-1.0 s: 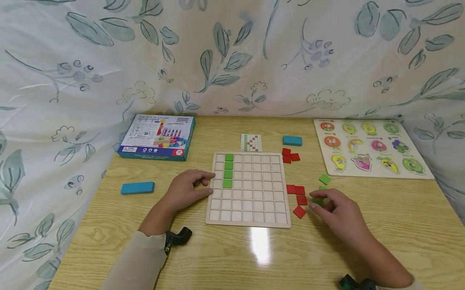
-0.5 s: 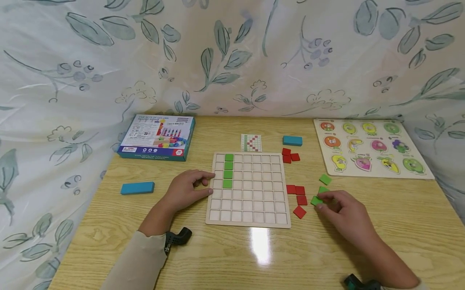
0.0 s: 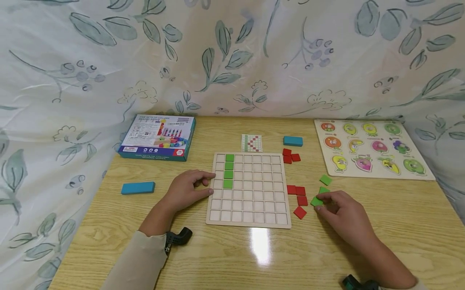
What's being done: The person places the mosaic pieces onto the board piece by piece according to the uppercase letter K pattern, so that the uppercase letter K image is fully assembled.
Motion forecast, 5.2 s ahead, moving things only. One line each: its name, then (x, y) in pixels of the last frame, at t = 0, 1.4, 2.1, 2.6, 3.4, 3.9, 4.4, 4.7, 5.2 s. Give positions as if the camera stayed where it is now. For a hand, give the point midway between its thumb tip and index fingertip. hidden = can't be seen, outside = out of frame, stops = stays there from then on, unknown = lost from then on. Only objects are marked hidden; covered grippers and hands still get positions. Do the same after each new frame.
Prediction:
green square tile: (317, 201) (298, 199) (270, 193) (249, 193) (229, 193) stops
right hand: (319, 204) (304, 196) (275, 191) (253, 191) (231, 190) (228, 192) (228, 196) stops

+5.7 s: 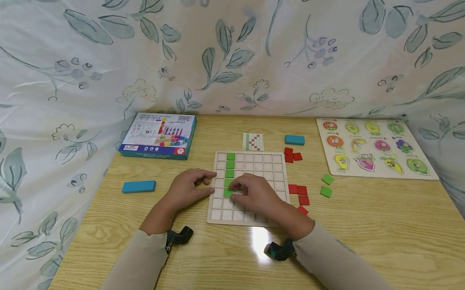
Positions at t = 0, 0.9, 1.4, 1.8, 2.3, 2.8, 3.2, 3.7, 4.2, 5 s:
green square tile: (326, 192) (326, 192) (326, 192) (326, 192) (326, 192) (326, 192) (326, 192) (326, 192) (323, 195) (301, 191)
right hand: (231, 194) (253, 201) (272, 199) (291, 197) (312, 195) (332, 193) (332, 191) (331, 195) (330, 194) (308, 190)

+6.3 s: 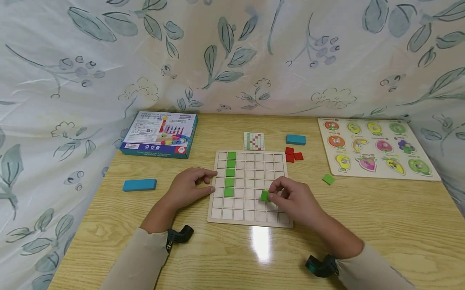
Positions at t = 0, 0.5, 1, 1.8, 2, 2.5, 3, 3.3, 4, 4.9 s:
green square tile: (265, 196) (259, 196) (247, 198) (230, 202) stops
right hand: (271, 196) (264, 196) (252, 198) (234, 201) (233, 201) (231, 203) (231, 203) (231, 206) (231, 206) (235, 203)

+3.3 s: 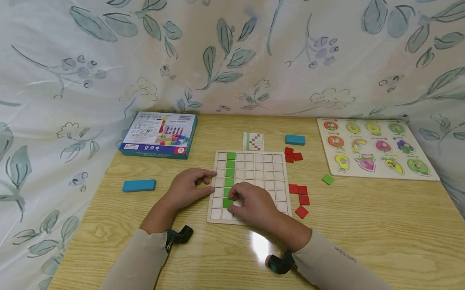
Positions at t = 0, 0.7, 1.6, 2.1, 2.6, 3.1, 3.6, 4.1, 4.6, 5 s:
right hand: (231, 206) (230, 207) (235, 203) (255, 194) (277, 190) (295, 187) (315, 181) (334, 180) stops

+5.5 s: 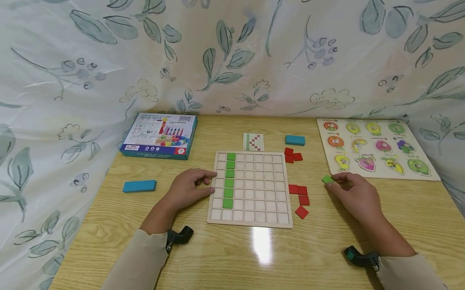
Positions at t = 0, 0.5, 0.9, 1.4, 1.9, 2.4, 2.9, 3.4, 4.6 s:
green square tile: (328, 180) (328, 181) (325, 182) (322, 183) (314, 183) (297, 186) (281, 190) (263, 197) (228, 212)
right hand: (332, 181) (333, 182) (333, 181) (331, 180) (322, 180) (305, 183) (287, 188) (268, 197) (232, 211)

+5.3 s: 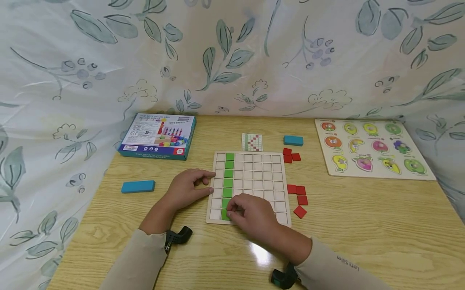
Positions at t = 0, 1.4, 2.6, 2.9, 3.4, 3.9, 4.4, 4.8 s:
right hand: (229, 215) (227, 217) (244, 215) (255, 213) (279, 204) (302, 191) stops

